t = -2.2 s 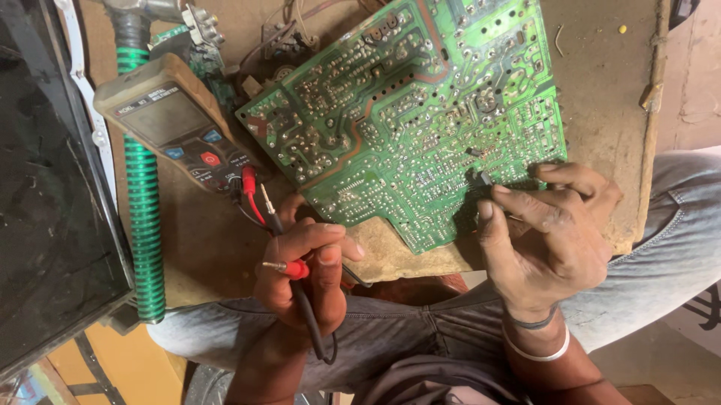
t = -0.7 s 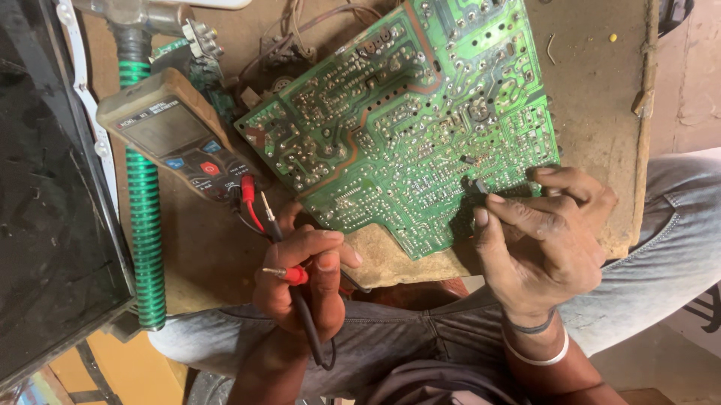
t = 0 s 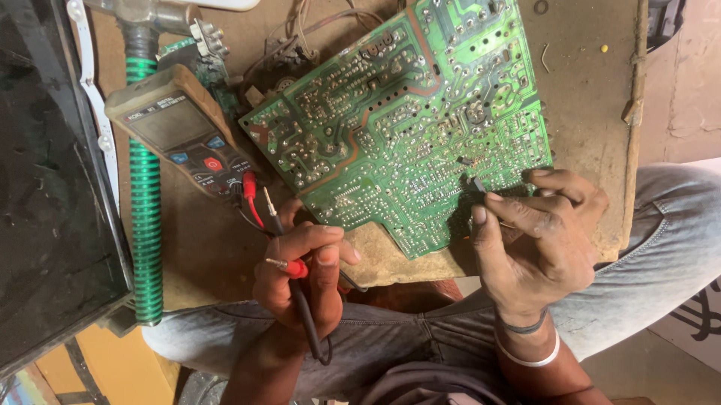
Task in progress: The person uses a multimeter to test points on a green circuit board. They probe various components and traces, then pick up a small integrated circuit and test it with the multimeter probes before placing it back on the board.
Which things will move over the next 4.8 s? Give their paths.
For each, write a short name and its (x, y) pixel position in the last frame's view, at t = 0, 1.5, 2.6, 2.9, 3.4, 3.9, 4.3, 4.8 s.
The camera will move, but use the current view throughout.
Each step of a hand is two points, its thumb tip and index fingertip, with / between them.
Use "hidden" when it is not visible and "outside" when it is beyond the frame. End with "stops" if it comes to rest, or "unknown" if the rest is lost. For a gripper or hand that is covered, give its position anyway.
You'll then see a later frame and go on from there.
small black integrated circuit chip: (478, 187) (512, 176) (499, 174) (504, 173) (515, 168) (418, 261) (404, 251) (406, 247)
red and black multimeter probes: (291, 264) (290, 261) (290, 262) (291, 261) (290, 260) (325, 275) (322, 288) (325, 287)
left hand: (329, 247)/(328, 232) (326, 246)/(330, 230) (325, 249)/(326, 230) (326, 248)/(330, 228) (326, 245)/(327, 227) (387, 255)/(370, 248) (379, 263)/(365, 262) (376, 269)/(358, 268)
right hand: (476, 204)/(493, 197) (511, 189)/(530, 184) (493, 192)/(514, 186) (500, 190)/(524, 185) (511, 189)/(530, 190) (421, 270)/(442, 257) (406, 254)/(425, 247) (406, 255)/(424, 245)

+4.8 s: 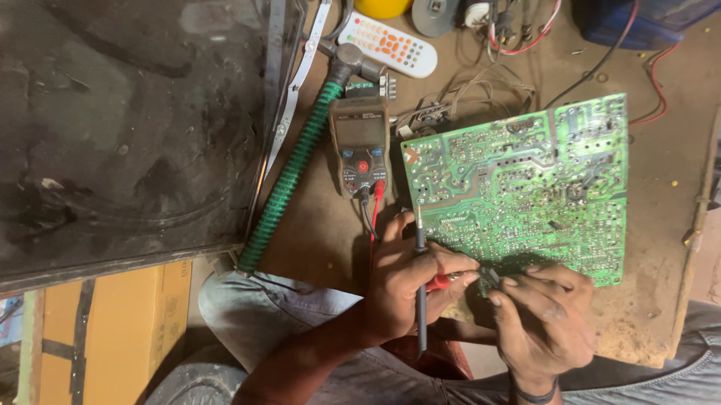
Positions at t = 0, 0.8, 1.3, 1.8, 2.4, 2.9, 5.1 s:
small black integrated circuit chip: (491, 278) (482, 264) (484, 255) (481, 251) hidden hidden (483, 259)
red and black multimeter probes: (428, 280) (432, 279) (431, 277) (428, 277) (436, 267) (436, 252) (443, 251)
left hand: (474, 280)/(466, 271) (469, 273)/(451, 269) (471, 272)/(451, 264) (467, 273)/(448, 261) (466, 259)/(451, 242) (468, 251)/(453, 236) (474, 251)/(455, 242)
right hand: (488, 286)/(509, 280) (476, 283)/(500, 265) (481, 280)/(500, 263) (479, 279)/(498, 261) (480, 244)/(467, 173) unknown

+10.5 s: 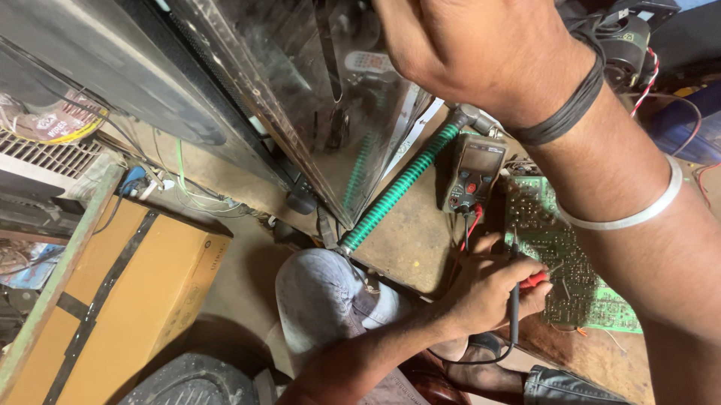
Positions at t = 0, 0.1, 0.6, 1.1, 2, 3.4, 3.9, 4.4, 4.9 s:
small black integrated circuit chip: (558, 289) (558, 289) (558, 289) (558, 289) (558, 289) (558, 289) (558, 289) (558, 289) (514, 325)
red and black multimeter probes: (523, 286) (521, 286) (519, 299) (514, 298) (498, 282) (507, 294) (485, 282) (481, 285) (473, 285)
left hand: (548, 293)/(536, 282) (547, 293)/(538, 280) (540, 298)/(534, 284) (537, 299)/(529, 288) (524, 278)/(520, 278) (534, 284)/(527, 287) (508, 272)/(508, 277) (509, 276)/(505, 282) (498, 275)/(499, 280)

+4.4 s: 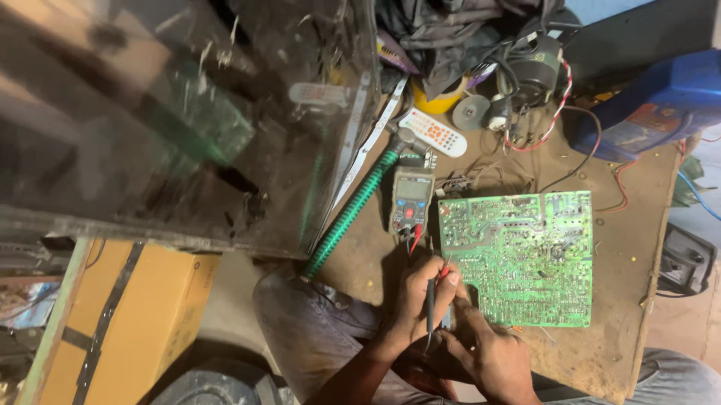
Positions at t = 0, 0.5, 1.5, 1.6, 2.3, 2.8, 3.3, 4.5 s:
small black integrated circuit chip: (445, 320) (447, 320) (488, 296) (491, 297) (555, 333) (506, 288) (490, 281) (509, 277)
red and black multimeter probes: (435, 283) (432, 282) (429, 278) (427, 279) (429, 281) (436, 280) (455, 290) (455, 291)
left hand: (457, 274)/(456, 278) (451, 271)/(455, 275) (451, 270)/(452, 270) (448, 270)/(450, 268) (446, 269)/(449, 267) (464, 275)/(457, 272) (495, 293)/(474, 282) (485, 286)/(472, 281)
right hand: (446, 336)/(462, 299) (446, 339)/(461, 308) (482, 312)/(498, 281) (485, 312)/(502, 281) (529, 330)/(573, 313) (497, 297)/(524, 275) (485, 296)/(503, 273) (504, 289)/(525, 260)

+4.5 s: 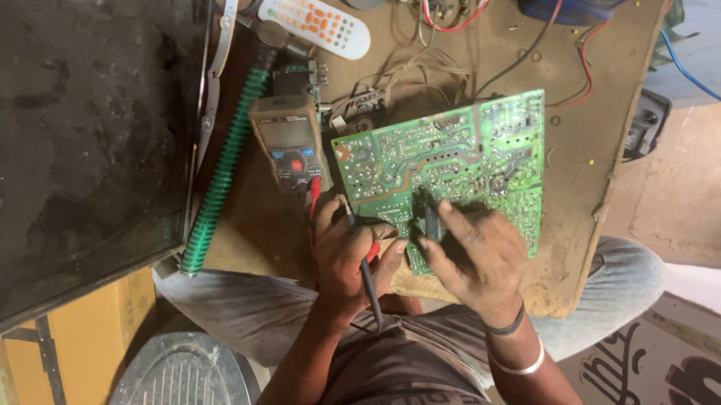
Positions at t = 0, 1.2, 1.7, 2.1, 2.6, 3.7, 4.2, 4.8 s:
small black integrated circuit chip: (433, 223) (426, 251) (420, 244) (441, 245) (444, 249) (431, 246) (421, 245) (419, 239)
left hand: (403, 241)/(386, 239) (409, 245)/(390, 233) (408, 256)/(399, 226) (414, 264)/(402, 236) (422, 271)/(408, 235) (409, 255)/(405, 238) (411, 252)/(411, 228) (411, 251)/(405, 226)
right hand: (428, 237)/(449, 203) (440, 255)/(422, 227) (439, 251)/(429, 226) (456, 246)/(454, 236) (453, 248)/(473, 231) (430, 255)/(432, 227) (430, 251)/(432, 237) (431, 248)/(432, 225)

